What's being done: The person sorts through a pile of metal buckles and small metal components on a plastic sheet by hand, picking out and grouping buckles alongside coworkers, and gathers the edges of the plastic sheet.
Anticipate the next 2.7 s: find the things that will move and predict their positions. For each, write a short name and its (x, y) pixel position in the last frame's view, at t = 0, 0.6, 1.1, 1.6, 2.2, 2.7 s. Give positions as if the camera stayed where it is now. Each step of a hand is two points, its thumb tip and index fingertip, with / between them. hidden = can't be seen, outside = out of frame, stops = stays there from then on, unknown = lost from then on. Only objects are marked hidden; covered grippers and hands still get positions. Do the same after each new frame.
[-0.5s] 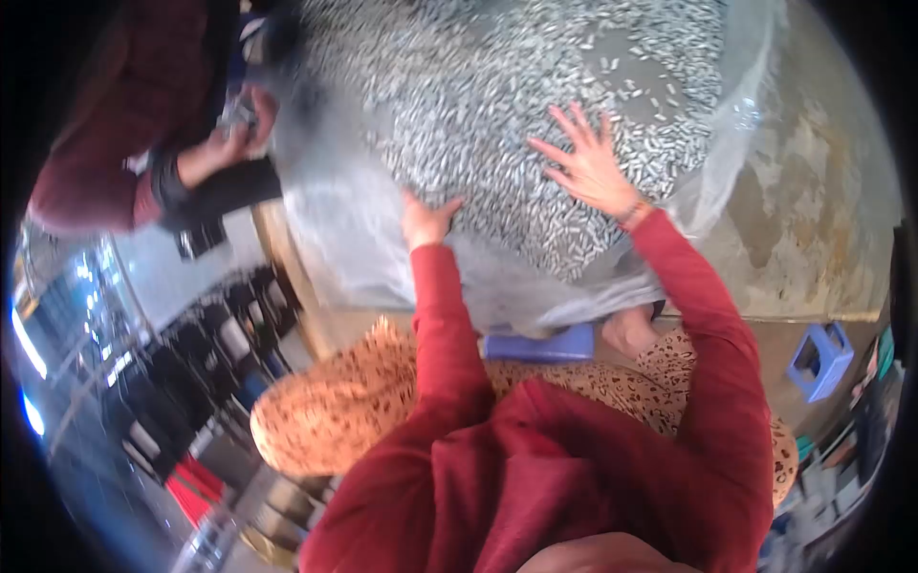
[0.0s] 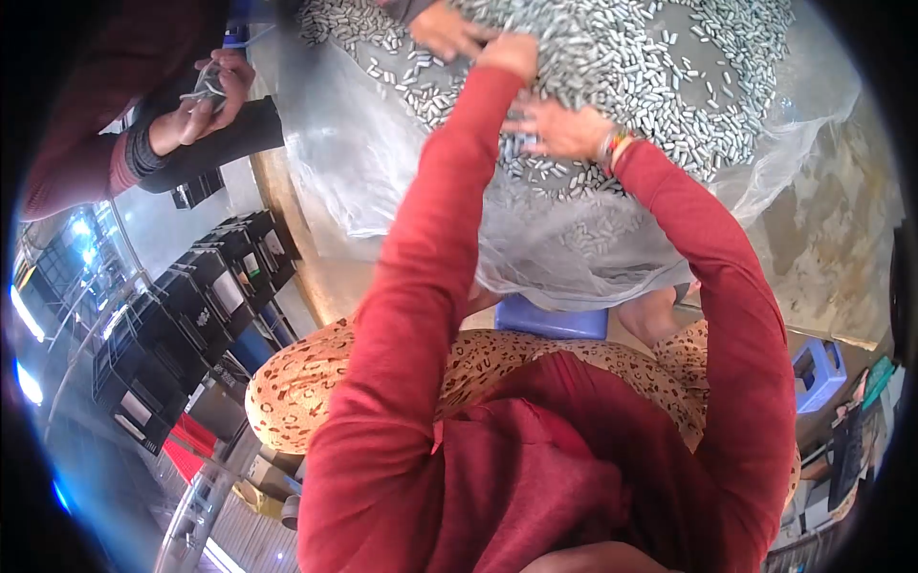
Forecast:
translucent white plastic sheet: (531, 193) (503, 206) (498, 173) (489, 316) (390, 112) (390, 112)
pile of small silver metal components: (602, 79) (575, 109) (620, 50) outside stops
small handful of metal buckles: hidden hidden hidden (679, 453) (207, 164) hidden
left hand: (528, 67)/(522, 54) (451, 286)/(445, 281) (265, 78)/(261, 69) (340, 432)/(327, 416) (164, 195)/(164, 156) (148, 234)/(129, 186)
right hand: (533, 150)/(506, 126) (588, 145)/(561, 102) (789, 156)/(774, 106) (614, 511)/(600, 485) outside/(314, 368) (96, 180)/(98, 173)

